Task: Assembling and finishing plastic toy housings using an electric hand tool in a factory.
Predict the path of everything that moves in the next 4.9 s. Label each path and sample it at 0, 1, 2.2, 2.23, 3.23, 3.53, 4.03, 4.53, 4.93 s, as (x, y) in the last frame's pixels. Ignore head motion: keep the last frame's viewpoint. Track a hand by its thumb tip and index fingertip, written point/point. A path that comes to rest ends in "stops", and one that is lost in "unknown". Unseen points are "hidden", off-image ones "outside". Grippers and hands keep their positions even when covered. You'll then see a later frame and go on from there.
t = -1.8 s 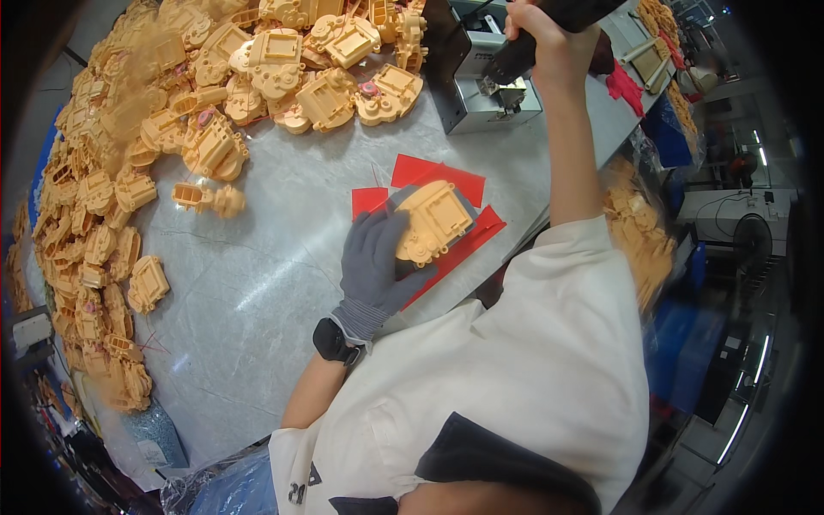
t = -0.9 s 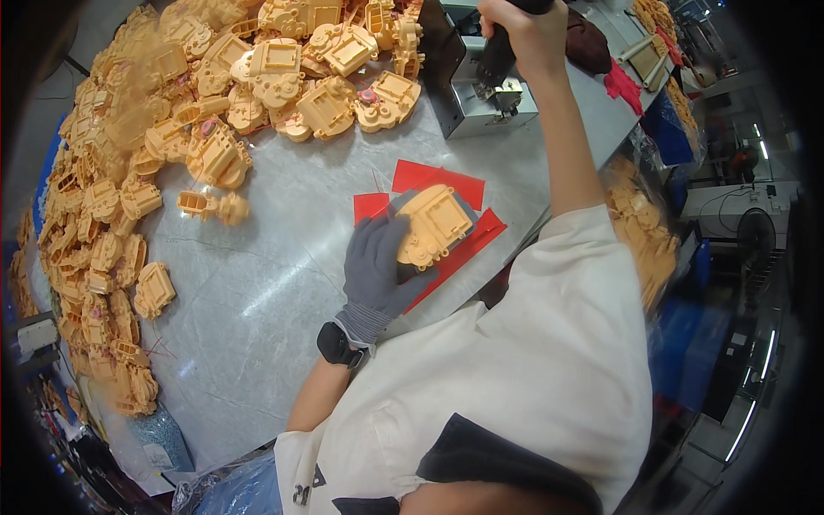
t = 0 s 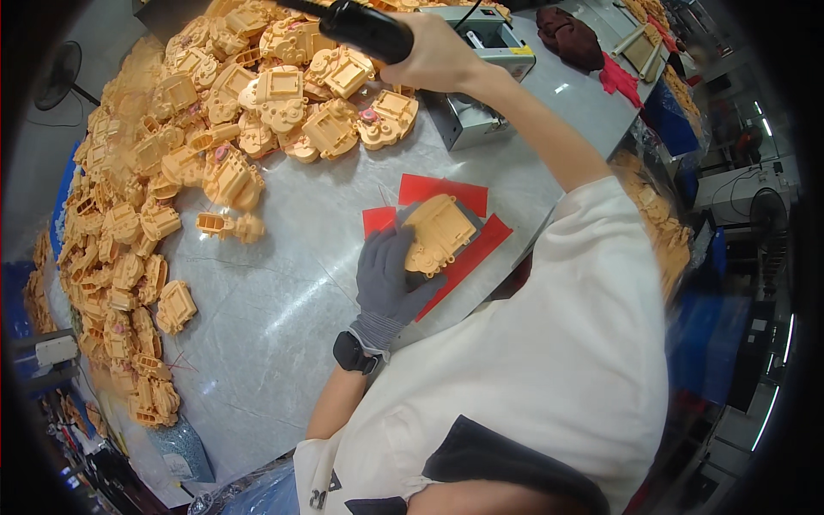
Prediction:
black electric screwdriver: (380, 39) (505, 44) (590, 47) (588, 48) (551, 65) (584, 77) (533, 74) (540, 233) (508, 241)
right hand: (384, 69)/(380, 40) (481, 23)/(487, 7) (560, 25)/outside (559, 27)/(560, 2) (533, 36)/(537, 25) (553, 63)/(554, 45) (529, 43)/(533, 45) (512, 264)/(512, 195) (469, 272)/(476, 218)

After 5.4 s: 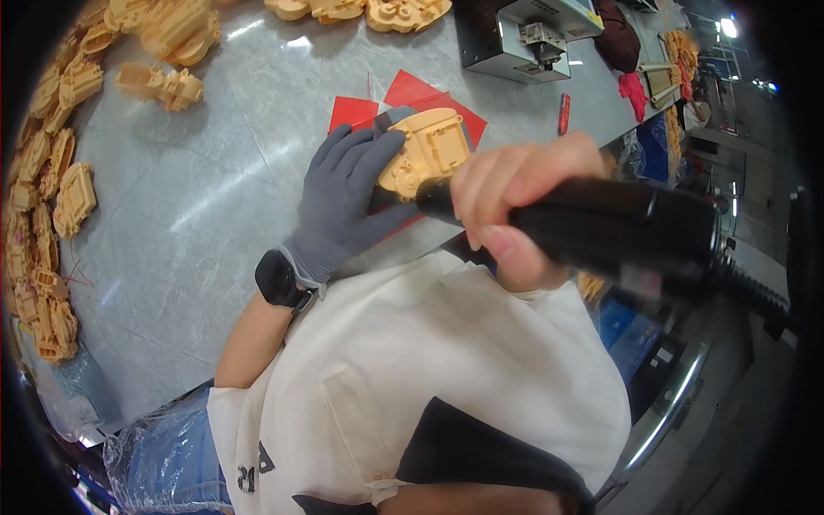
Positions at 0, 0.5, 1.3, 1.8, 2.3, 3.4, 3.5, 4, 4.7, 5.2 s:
black electric screwdriver: (579, 225) (678, 90) (668, 59) (640, 38) (628, 115) (566, 117) (572, 128) (614, 165) (617, 190) (580, 135)
yellow plastic toy housing: (424, 152) (426, 154) (421, 155) (421, 152) (418, 152) (414, 153) (424, 152) (236, 182) hidden hidden
yellow plastic toy housing: (160, 85) (160, 85) (160, 85) (160, 85) (160, 85) (160, 85) (160, 85) (160, 85) (171, 92) (153, 164)
left hand: (409, 204)/(402, 139) (415, 198)/(403, 139) (406, 199)/(384, 133) (412, 200)/(385, 128) (415, 195)/(383, 120) (412, 197)/(381, 117) (418, 199)/(384, 119) (227, 277)/(195, 149) (187, 108)/(157, 73) (158, 165)/(125, 152)
right hand: (489, 228)/(529, 180) (686, 65)/(694, 56) (664, 33)/(681, 30) (658, 40)/(660, 26) (557, 127)/(598, 38) (473, 120)/(535, 59) (511, 120)/(560, 69) (661, 172)/(670, 142) (645, 186)/(657, 164) (568, 112)/(592, 103)

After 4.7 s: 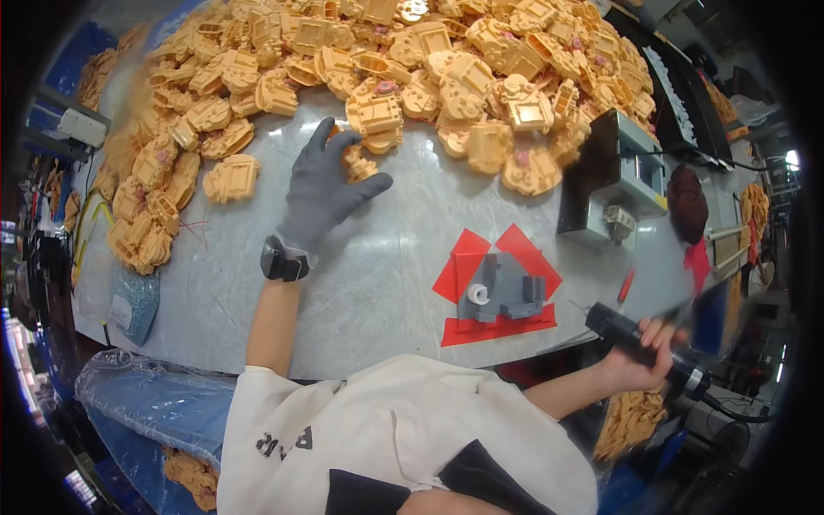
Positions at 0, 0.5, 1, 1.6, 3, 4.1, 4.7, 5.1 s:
black electric screwdriver: (644, 348) (628, 302) (636, 295) hidden (698, 294) (601, 354) stops
yellow plastic toy housing: (355, 158) (322, 201) (525, 305) (522, 294) (521, 291) (513, 290) stops
left hand: (361, 177)/(350, 137) (327, 205)/(301, 176) (505, 289)/(521, 244) (498, 313)/(536, 263) (505, 332)/(520, 270) (489, 330)/(498, 273) (495, 324)/(500, 271) (495, 322)/(501, 270)
right hand: (666, 346)/(681, 328) (623, 282)/(644, 276) (623, 273)/(639, 267) unknown

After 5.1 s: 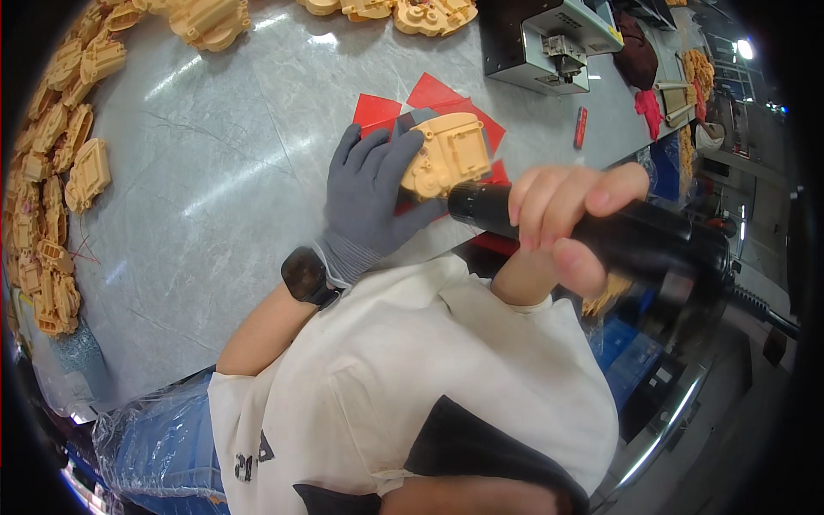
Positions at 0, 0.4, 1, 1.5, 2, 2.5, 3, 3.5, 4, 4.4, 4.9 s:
black electric screwdriver: (599, 233) (593, 233) (593, 236) (575, 233) (685, 117) (670, 181) (636, 70) (655, 166) (633, 203) stops
left hand: (433, 202)/(420, 134) (437, 202)/(419, 134) (431, 207)/(422, 130) (432, 205)/(422, 133) (431, 209)/(429, 155) (429, 205)/(426, 151) (427, 201)/(423, 147) (430, 210)/(420, 148) (444, 225)/(446, 189) (440, 215)/(442, 192) (447, 215)/(453, 195)
right hand: (556, 250)/(608, 203) (549, 250)/(598, 202) (546, 250)/(598, 208) (495, 241)/(541, 197) (682, 93)/(699, 83) (666, 159)/(691, 121) (625, 55)/(636, 43) (664, 163)/(680, 129) (656, 221)/(699, 158) (658, 225)/(702, 165) (658, 229)/(700, 170)

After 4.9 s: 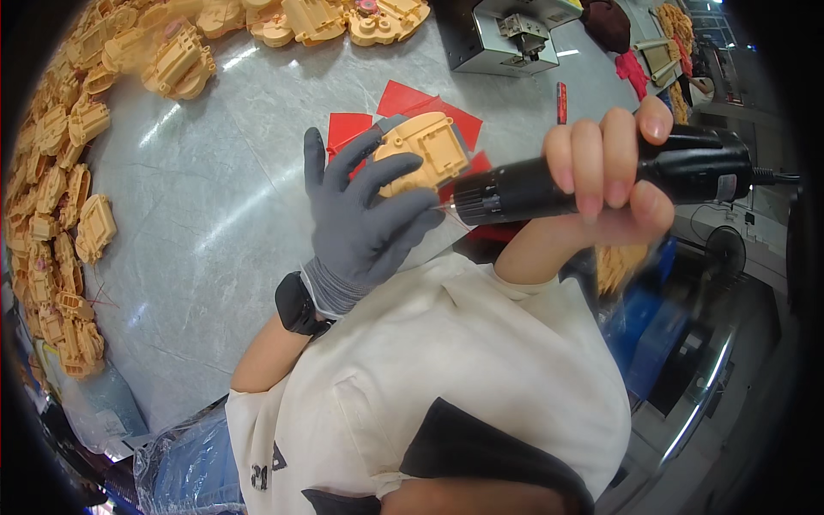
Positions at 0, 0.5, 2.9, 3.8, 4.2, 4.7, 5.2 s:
black electric screwdriver: (608, 176) (627, 185) (556, 95) (631, 138) (559, 108) (562, 113) (565, 127)
yellow plastic toy housing: (421, 154) (420, 158) (434, 169) (430, 152) (348, 146) (155, 448) (155, 448)
left hand: (429, 217)/(430, 197) (418, 204)/(408, 148) (416, 207)/(385, 141) (421, 189)/(373, 130) (250, 237)/(173, 229) (101, 260)/(60, 210) (193, 83)/(155, 56)
right hand: (638, 195)/(671, 121) (606, 193)/(644, 134) (478, 107)/(503, 34) (652, 120)/(664, 96) (534, 80)/(563, 68) (539, 86)/(569, 75) (539, 100)/(569, 88)

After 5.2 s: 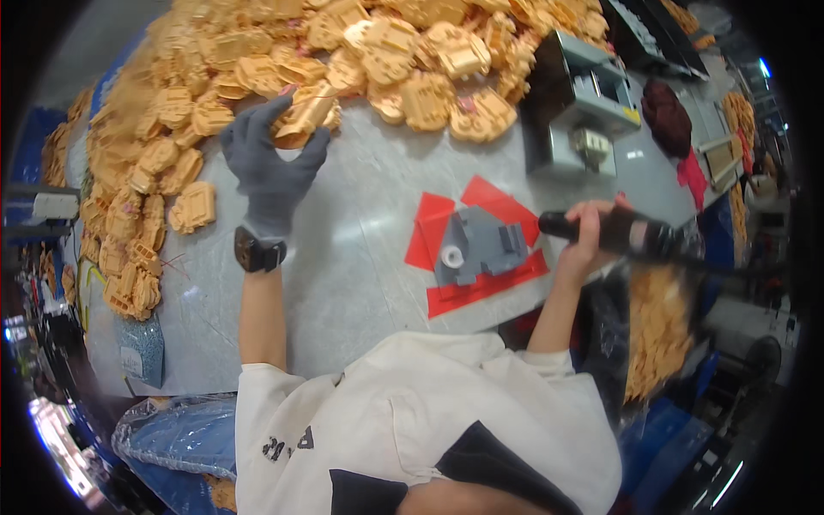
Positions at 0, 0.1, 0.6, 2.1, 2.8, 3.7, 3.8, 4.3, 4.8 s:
black electric screwdriver: (608, 230) (609, 221) (611, 217) (608, 200) (603, 192) (625, 186) (623, 188) (607, 185) (613, 190)
yellow plastic toy housing: (160, 403) (160, 403) (160, 403) (160, 403) (160, 403) (153, 412) (145, 417) (184, 505) hidden
yellow plastic toy housing: (305, 115) (340, 159) (486, 257) (480, 250) stops
blue plastic-lined bin: (180, 451) (180, 451) (180, 451) (180, 451) (180, 451) (180, 451) (180, 451) (180, 451) (243, 493)
left hand: (317, 133)/(291, 100) (353, 169)/(335, 138) (504, 215)/(494, 183) (96, 373)/(82, 366) (152, 394)/(153, 396) (147, 394)/(151, 397) (133, 406)/(138, 408) (171, 497)/(163, 495) (192, 451)/(185, 448)
right hand: (589, 206)/(616, 195) (585, 195)/(611, 182) (583, 191)/(614, 180) (610, 171)/(621, 159) (613, 152)/(626, 153) (626, 153)/(637, 146) (620, 154)/(633, 145) (604, 152)/(619, 144) (609, 159)/(624, 151)

